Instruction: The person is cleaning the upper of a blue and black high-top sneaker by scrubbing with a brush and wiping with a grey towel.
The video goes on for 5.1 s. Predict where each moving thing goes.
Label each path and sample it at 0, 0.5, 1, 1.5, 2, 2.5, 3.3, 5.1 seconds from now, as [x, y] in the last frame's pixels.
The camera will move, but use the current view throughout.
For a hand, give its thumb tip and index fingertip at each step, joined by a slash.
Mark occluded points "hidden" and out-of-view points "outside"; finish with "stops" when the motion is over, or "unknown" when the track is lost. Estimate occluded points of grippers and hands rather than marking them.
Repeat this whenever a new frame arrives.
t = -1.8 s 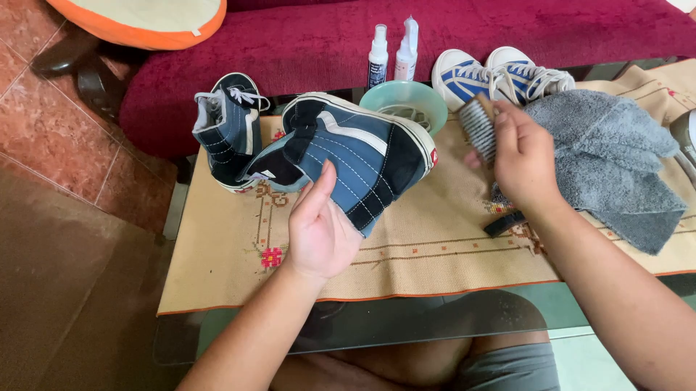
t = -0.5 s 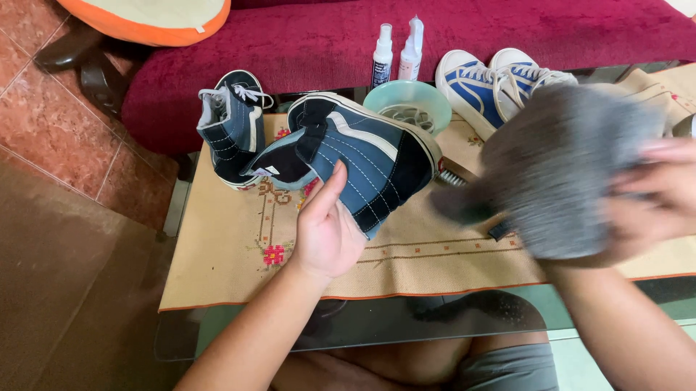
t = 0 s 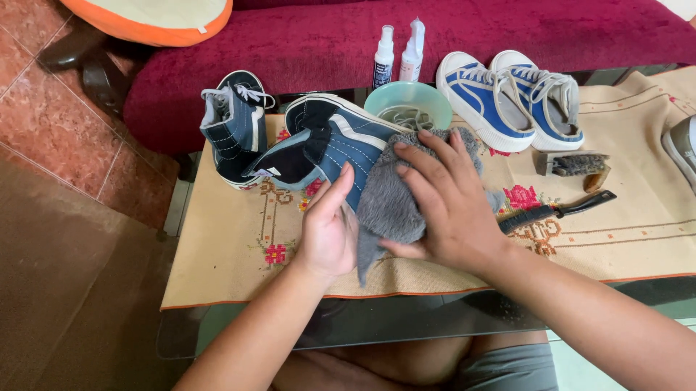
blue and black unlaced high-top sneaker: [343, 152] [352, 154] [356, 158] [343, 156] [350, 156] [352, 153] [350, 154] [342, 147]
grey towel: [402, 195] [409, 208] [484, 176] [408, 181] [415, 192] [413, 206] [413, 198] [624, 159]
left hand: [355, 164]/[359, 138] [345, 166]/[353, 145] [338, 166]/[348, 137] [348, 170]/[356, 152] [348, 173]/[351, 151] [341, 165]/[360, 153] [338, 163]/[358, 143] [361, 176]/[350, 154]
right hand: [376, 239]/[395, 164] [402, 211]/[397, 205] [494, 189]/[525, 144] [400, 211]/[407, 156] [425, 188]/[417, 184] [415, 259]/[419, 180] [385, 249]/[369, 241] [637, 84]/[654, 74]

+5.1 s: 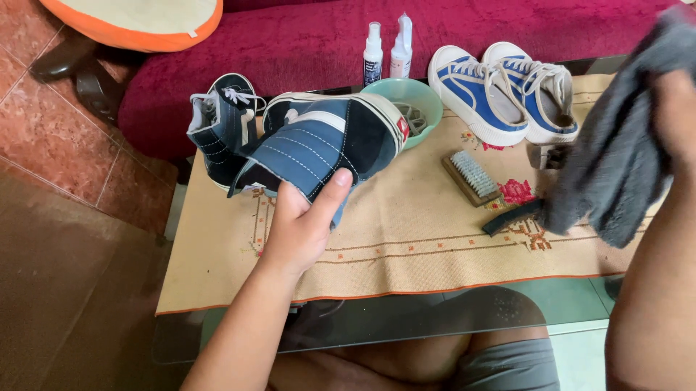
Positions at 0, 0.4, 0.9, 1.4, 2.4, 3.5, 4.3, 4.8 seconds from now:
blue and black unlaced high-top sneaker: [324, 147] [332, 153] [344, 170] [327, 196] [320, 189] stops
wooden brush with pale bristles: [472, 177] [472, 177] [472, 177] [472, 177] [467, 173] [460, 106] [386, 118] [396, 62]
left hand: [344, 175]/[334, 153] [340, 170]/[342, 145] [407, 177]/[411, 177] [376, 180]/[371, 180] [397, 203]/[381, 172] [380, 218]/[388, 200] [387, 207]/[389, 192] [380, 197]/[387, 188]
right hand: [631, 69]/[648, 58] [483, 142]/[479, 100] [430, 183]/[369, 185] [404, 202]/[399, 232] [460, 164]/[468, 158] [451, 140]/[468, 105] [392, 124]/[384, 113] [403, 80]/[397, 48]

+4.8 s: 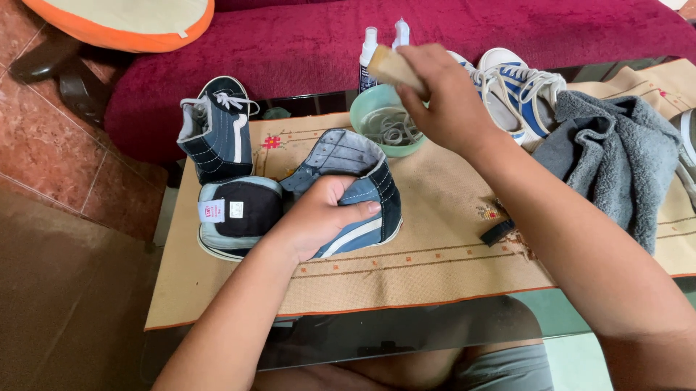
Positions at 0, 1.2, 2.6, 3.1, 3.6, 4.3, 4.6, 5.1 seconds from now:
blue and black unlaced high-top sneaker: [315, 201] [315, 200] [319, 200] [320, 200] [321, 199] [320, 198] [319, 196] [328, 193]
wooden brush with pale bristles: [396, 71] [414, 193] [400, 237] [422, 184] [403, 230] [405, 219] [417, 182] [418, 201]
left hand: [379, 208]/[386, 199] [376, 199]/[384, 202] [375, 187]/[379, 196] [383, 186]/[386, 199] [380, 185]/[384, 198] [376, 182]/[380, 197] [371, 177]/[375, 189] [366, 168]/[364, 189]
right hand: [402, 89]/[397, 56] [416, 214]/[393, 193] [404, 251]/[381, 231] [410, 209]/[396, 176] [401, 243]/[384, 220] [405, 233]/[387, 208] [412, 198]/[402, 163] [409, 216]/[393, 210]

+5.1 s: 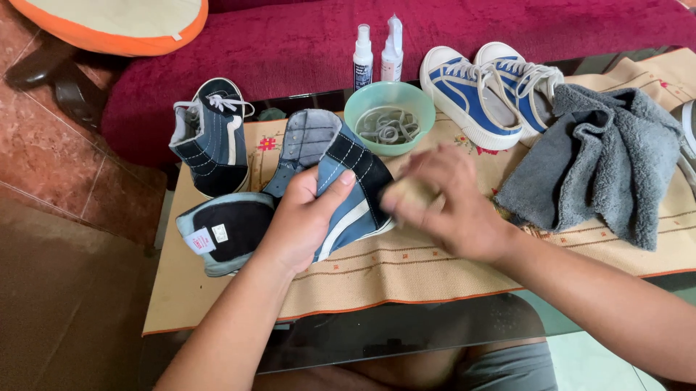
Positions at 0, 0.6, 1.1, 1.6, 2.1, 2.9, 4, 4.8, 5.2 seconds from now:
blue and black unlaced high-top sneaker: [321, 193] [321, 195] [325, 192] [321, 190] [311, 186] [307, 188] [309, 191] [311, 193] [312, 198]
wooden brush with pale bristles: [411, 200] [413, 184] [428, 125] [384, 123] [405, 82] [389, 195] [395, 195] [393, 168] [385, 219]
left hand: [359, 168]/[357, 188] [355, 169]/[354, 192] [363, 166]/[362, 190] [348, 170]/[359, 171] [329, 159]/[338, 165] [324, 159]/[332, 168] [329, 162]/[337, 171] [331, 163]/[333, 179] [344, 170]/[340, 189]
right hand: [404, 215]/[387, 210] [399, 214]/[385, 205] [425, 141]/[411, 118] [386, 130]/[379, 112] [398, 101]/[398, 72] [385, 192]/[386, 168] [390, 201]/[374, 194] [391, 187]/[380, 170] [380, 258]/[356, 219]

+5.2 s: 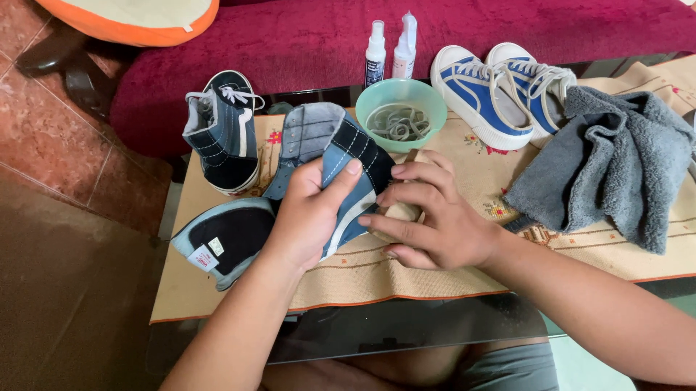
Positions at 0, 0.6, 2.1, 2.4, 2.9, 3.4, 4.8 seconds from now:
wooden brush with pale bristles: [398, 213] [420, 170] [413, 168] [419, 194] [421, 169] [429, 173] [419, 190]
left hand: [357, 163]/[352, 182] [368, 163]/[365, 187] [367, 165]/[364, 188] [366, 169]/[365, 190] [365, 166]/[363, 189] [361, 167]/[359, 186] [369, 173]/[368, 192]
right hand: [392, 251]/[368, 212] [412, 209]/[394, 167] [431, 178]/[408, 138] [424, 220]/[407, 178] [426, 191]/[409, 154] [428, 202]/[411, 168] [405, 227]/[394, 186]

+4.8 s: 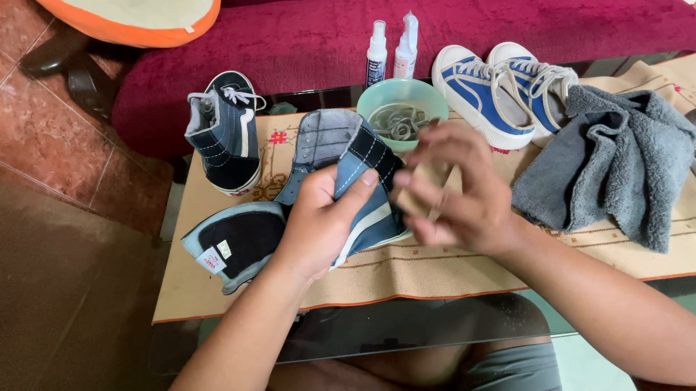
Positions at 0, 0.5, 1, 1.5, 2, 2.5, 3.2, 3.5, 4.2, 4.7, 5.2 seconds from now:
wooden brush with pale bristles: [422, 190] [420, 187] [410, 203] [418, 195] [425, 165] [420, 176] [429, 168] [403, 235] [396, 238] [426, 190] [421, 188]
left hand: [372, 173]/[371, 193] [372, 173]/[365, 196] [375, 175]/[375, 193] [378, 179]/[365, 203] [379, 180]/[365, 205] [372, 174]/[359, 199] [366, 170]/[356, 194] [364, 168]/[344, 196] stops
right hand: [408, 227]/[397, 187] [405, 224]/[400, 177] [400, 246]/[387, 202] [402, 223]/[394, 178] [410, 195]/[412, 160] [406, 201]/[414, 165] [417, 184]/[425, 148] [407, 276]/[396, 233] [392, 274]/[386, 237] [415, 222]/[416, 174] [406, 226]/[411, 180]

